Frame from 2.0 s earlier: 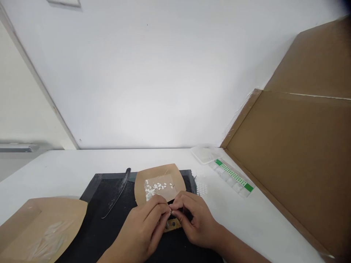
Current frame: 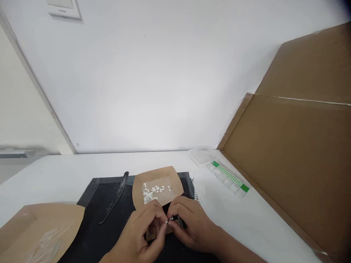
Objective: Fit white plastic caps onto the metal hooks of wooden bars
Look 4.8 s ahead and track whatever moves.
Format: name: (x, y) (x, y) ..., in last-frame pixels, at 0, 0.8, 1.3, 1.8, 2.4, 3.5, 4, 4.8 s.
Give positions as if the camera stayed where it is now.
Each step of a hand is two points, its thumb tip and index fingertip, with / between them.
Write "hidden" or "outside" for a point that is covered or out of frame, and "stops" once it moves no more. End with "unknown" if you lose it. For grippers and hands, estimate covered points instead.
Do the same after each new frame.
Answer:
small metal hook piece: (172, 218) (169, 220) (170, 227) (171, 228) (172, 226) (175, 222) (173, 220) (168, 213)
white plastic cap: (167, 221) (167, 217) (168, 223) (169, 225) (173, 227) (173, 224) (171, 220) (166, 213)
left hand: (163, 224)/(166, 228) (163, 218)/(169, 222) (163, 220)/(168, 226) (163, 218)/(169, 223) (165, 220)/(168, 224) (167, 225)/(171, 230) (164, 222)/(172, 222) (162, 215)/(167, 215)
right hand: (170, 223)/(170, 222) (165, 229)/(173, 227) (163, 239)/(172, 230) (164, 244)/(172, 229) (170, 241)/(175, 228) (176, 224)/(170, 219) (176, 216)/(169, 216) (173, 212)/(167, 211)

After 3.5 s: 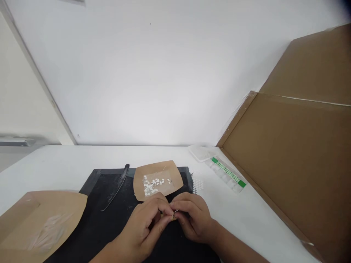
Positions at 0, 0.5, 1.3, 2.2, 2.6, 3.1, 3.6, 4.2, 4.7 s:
small metal hook piece: (176, 212) (173, 209) (169, 203) (168, 201) (167, 202) (166, 206) (167, 205) (166, 208) (167, 212)
white plastic cap: (174, 213) (172, 209) (167, 204) (167, 201) (166, 201) (165, 205) (166, 205) (166, 208) (167, 208)
left hand: (168, 214)/(172, 219) (165, 211)/(172, 211) (163, 205)/(168, 206) (163, 204)/(168, 202) (162, 204)/(167, 204) (161, 204)/(165, 208) (163, 205)/(168, 206) (164, 208)/(168, 212) (167, 206)/(169, 209)
right hand: (176, 214)/(171, 208) (177, 206)/(170, 206) (173, 202)/(168, 202) (171, 204)/(169, 203) (171, 204)/(167, 205) (169, 207)/(164, 206) (168, 206)/(166, 207) (166, 209)/(168, 212) (169, 209)/(169, 212)

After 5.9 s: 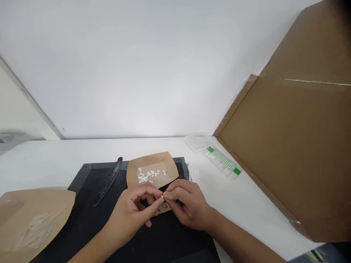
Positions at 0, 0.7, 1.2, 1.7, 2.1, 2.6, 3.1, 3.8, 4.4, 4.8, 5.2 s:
left hand: (162, 200)/(164, 198) (159, 200)/(165, 199) (159, 199)/(163, 199) (156, 205)/(160, 211) (155, 203)/(159, 208) (155, 203)/(162, 199) (156, 201)/(164, 200) (156, 198)/(163, 199) (157, 198)/(163, 199) (156, 198)/(160, 202) (156, 200)/(161, 202)
right hand: (167, 199)/(166, 202) (167, 202)/(163, 198) (169, 195)/(165, 197) (167, 199)/(164, 201) (165, 199)/(161, 189) (165, 201)/(164, 201) (166, 198)/(163, 201) (166, 200)/(166, 201) (167, 198)/(167, 203) (166, 203)/(164, 204) (162, 205)/(165, 206)

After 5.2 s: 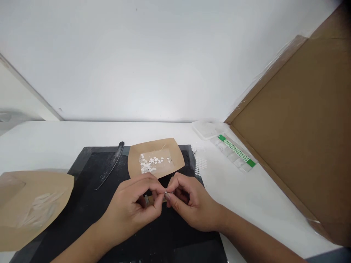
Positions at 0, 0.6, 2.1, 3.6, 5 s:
left hand: (159, 192)/(165, 195) (160, 195)/(166, 197) (164, 198)/(175, 195) (162, 191)/(168, 194) (160, 192)/(168, 193)

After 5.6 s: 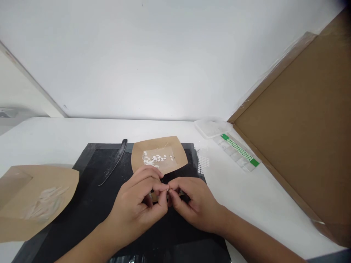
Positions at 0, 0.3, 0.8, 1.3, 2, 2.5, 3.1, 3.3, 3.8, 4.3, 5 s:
left hand: (164, 189)/(171, 192) (164, 191)/(170, 194) (164, 190)/(172, 190) (166, 187)/(170, 188) (167, 184)/(170, 187) (165, 186)/(169, 190) (163, 186)/(169, 192) (164, 186)/(169, 191) (164, 186)/(173, 188) (167, 185)/(175, 186) (167, 185)/(174, 189)
right hand: (170, 193)/(170, 200) (170, 193)/(169, 204) (170, 190)/(168, 201) (171, 190)/(169, 199) (171, 188)/(172, 200) (171, 190)/(170, 201) (170, 190)/(168, 199) (170, 188)/(166, 197) (173, 185)/(169, 195) (174, 186)/(170, 187) (173, 187)/(169, 189)

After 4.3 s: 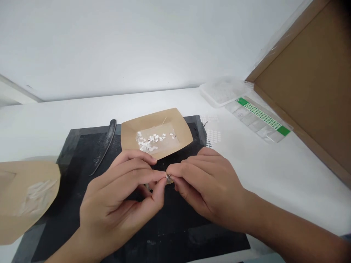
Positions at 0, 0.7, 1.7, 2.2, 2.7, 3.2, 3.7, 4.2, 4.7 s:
small metal hook piece: (168, 178) (167, 178) (166, 181) (170, 178) (171, 176) (203, 148) (209, 153) (186, 177) (183, 175)
white plastic cap: (167, 177) (166, 178) (165, 180) (168, 177) (169, 176) (192, 147) (192, 156) (181, 177) (177, 176)
left hand: (163, 176)/(174, 179) (163, 176)/(172, 182) (161, 178)/(165, 189) (161, 178)/(171, 180) (163, 178)/(170, 180) (170, 187)/(171, 181) (163, 180)/(171, 182) (163, 179)/(171, 171) (170, 183)/(169, 177)
right hand: (173, 176)/(168, 177) (172, 177)/(167, 179) (170, 181)/(166, 185) (174, 176)/(170, 177) (174, 175)/(169, 176) (190, 151)/(187, 151) (188, 158)/(189, 159) (173, 184)/(180, 179) (175, 179)/(176, 178)

